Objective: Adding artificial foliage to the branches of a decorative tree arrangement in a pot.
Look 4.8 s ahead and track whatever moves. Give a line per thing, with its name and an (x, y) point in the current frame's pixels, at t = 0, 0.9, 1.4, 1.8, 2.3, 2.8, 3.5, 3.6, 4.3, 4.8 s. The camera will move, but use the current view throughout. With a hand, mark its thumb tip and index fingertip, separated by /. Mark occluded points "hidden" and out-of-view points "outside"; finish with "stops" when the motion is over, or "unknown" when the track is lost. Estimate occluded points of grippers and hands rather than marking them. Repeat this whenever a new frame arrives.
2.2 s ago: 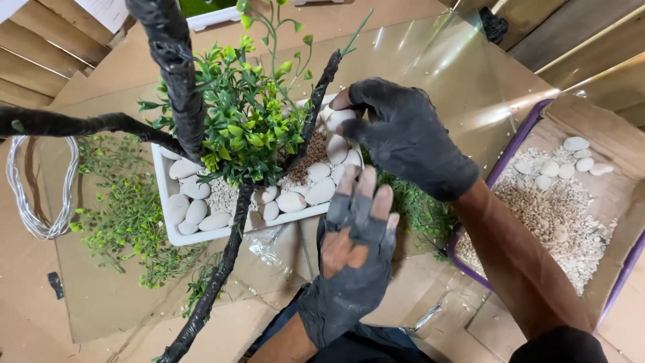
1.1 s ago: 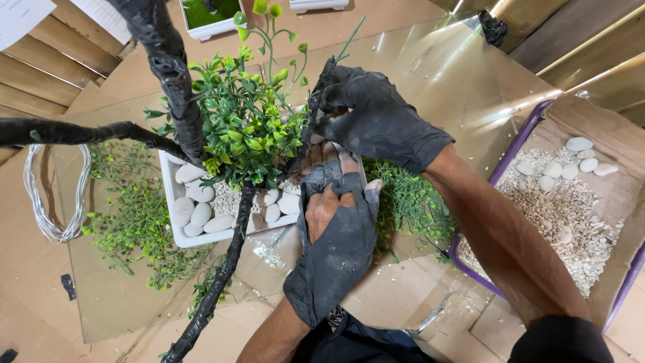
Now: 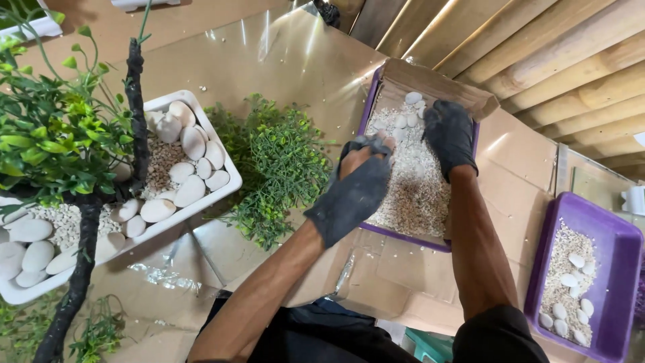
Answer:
handful of white pebbles: (411, 119) hidden hidden (403, 137) (243, 259) outside outside outside outside outside
left hand: (379, 165)/(380, 148) (411, 113)/(405, 125) (412, 116)/(402, 132) (408, 121)/(408, 108) (240, 229)/(250, 205) outside outside outside outside outside
right hand: (423, 109)/(430, 104) (404, 132)/(404, 118) (405, 124)/(412, 127) (404, 146)/(405, 133) (258, 257)/(260, 245) outside outside outside outside outside

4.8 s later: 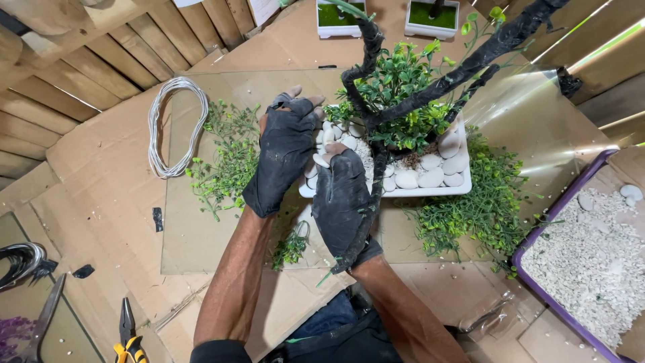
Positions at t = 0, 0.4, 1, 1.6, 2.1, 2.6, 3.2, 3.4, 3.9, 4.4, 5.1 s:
handful of white pebbles: (321, 158) (321, 157) (312, 154) (321, 138) (322, 137) hidden hidden hidden (319, 145) (324, 147) (331, 150)
left hand: (319, 106)/(318, 92) (311, 111)/(306, 96) (317, 151)/(316, 140) (321, 115)/(315, 106) (313, 126)/(310, 123) (329, 156)/(314, 136) (325, 149)/(317, 140) (319, 149)/(310, 144) (313, 152)/(308, 138) (316, 162)/(304, 137) (323, 133)/(309, 104)
right hand: (317, 161)/(323, 155) (316, 168)/(330, 156) (316, 166)/(321, 150) (322, 182)/(310, 170) (319, 189)/(311, 182) (317, 193)/(312, 179) (320, 191)/(312, 181) (317, 189)/(309, 177) (318, 184)/(304, 172) (318, 200)/(306, 186) (325, 217)/(307, 194)

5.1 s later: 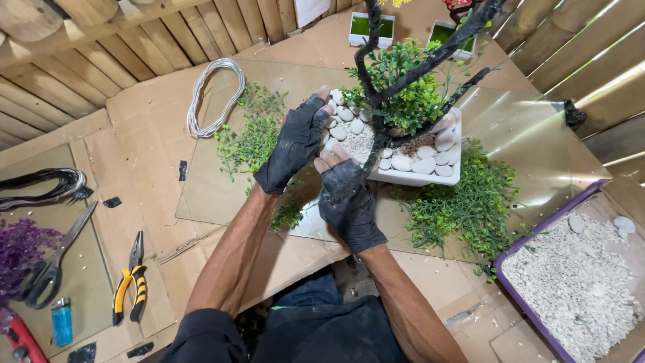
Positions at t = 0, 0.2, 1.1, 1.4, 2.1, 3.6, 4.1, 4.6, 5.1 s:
round flat white pebble: (623, 223) (623, 223) (623, 223) (623, 223) (623, 223) (625, 231) (561, 212) (379, 207) (401, 179)
flat grey-white pebble: (577, 223) (577, 223) (577, 223) (577, 223) (577, 223) hidden hidden hidden (331, 169)
left hand: (336, 109)/(329, 86) (334, 100)/(327, 80) (340, 96)/(338, 81) (309, 103)/(316, 99) (459, 271)/(476, 257) (615, 245)/(601, 248) (509, 221)/(514, 223) (358, 216)/(367, 216) (334, 172)/(331, 158)
right hand: (325, 184)/(313, 158) (324, 185)/(312, 158) (325, 184)/(315, 160) (348, 214)/(352, 191) (614, 248)/(621, 256) (623, 229)/(630, 237) (560, 212)/(558, 225) (381, 209)/(384, 196) (401, 188)/(408, 180)

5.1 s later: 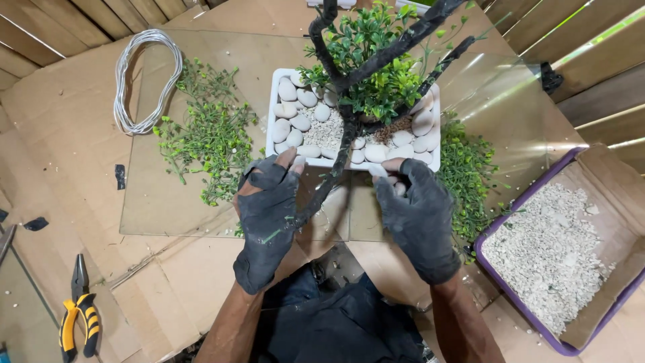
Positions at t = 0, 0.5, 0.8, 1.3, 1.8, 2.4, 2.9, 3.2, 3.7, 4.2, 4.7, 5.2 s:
round flat white pebble: (379, 171) (327, 163) hidden hidden hidden hidden hidden hidden hidden hidden hidden hidden
left hand: (301, 168)/(296, 150) (299, 153)/(286, 137) (302, 149)/(299, 128) (307, 128)/(274, 109) (301, 123)/(294, 106) (322, 107)/(317, 101) (293, 105)/(291, 102) (285, 102)/(285, 102) (261, 142)/(265, 146) (363, 241)/(385, 241) (522, 257)/(508, 237) (570, 210)/(566, 220)
right hand: (379, 180)/(387, 170) (327, 175)/(340, 170) (324, 162)/(336, 149) (315, 175)/(311, 151) (326, 164)/(336, 150) (336, 171)/(346, 158) (327, 163)/(330, 151) (329, 160)/(333, 152) (333, 167)/(339, 162) (544, 220)/(548, 217) (545, 230)/(567, 216) (571, 245)/(587, 232)

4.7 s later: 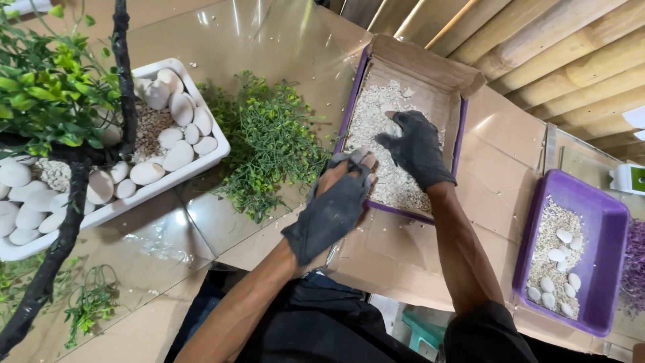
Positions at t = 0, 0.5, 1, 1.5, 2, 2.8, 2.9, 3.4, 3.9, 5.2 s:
few small white pebbles: hidden (415, 132) (396, 115) (406, 126) (336, 134) (249, 119) (237, 117) (177, 106) hidden hidden
left hand: (368, 175)/(355, 162) (384, 111)/(390, 119) (384, 123)/(388, 131) (387, 130)/(387, 142) (344, 137)/(338, 151) (209, 178)/(209, 163) (210, 179)/(208, 163) (214, 177)/(214, 162) (203, 181)/(203, 166) (170, 174)/(165, 156)
right hand: (378, 138)/(389, 115) (398, 141)/(405, 121) (388, 123)/(390, 106) (389, 123)/(392, 117) (326, 137)/(327, 135) (153, 118)/(160, 99) (146, 112)/(152, 95) (162, 118)/(164, 93) (155, 125)/(169, 105) (163, 65)/(160, 48)

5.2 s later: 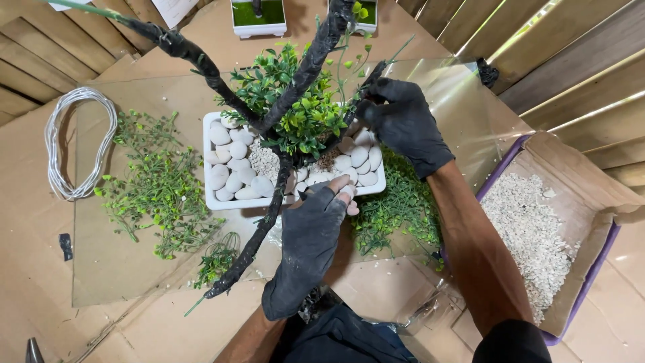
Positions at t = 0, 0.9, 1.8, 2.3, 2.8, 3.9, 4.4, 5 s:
left hand: (343, 189)/(340, 172) (341, 193)/(346, 177) (358, 196)/(351, 177) (339, 190)/(339, 174) (346, 197)/(343, 173) (370, 262)/(367, 232) (351, 261)/(341, 227) (345, 258)/(342, 236)
right hand: (361, 101)/(364, 88) (364, 104)/(373, 97) (363, 172)/(365, 155) (338, 136)/(352, 112) (336, 137)/(356, 91) (404, 244)/(412, 238) (381, 257)/(392, 252) (379, 260)/(386, 257)

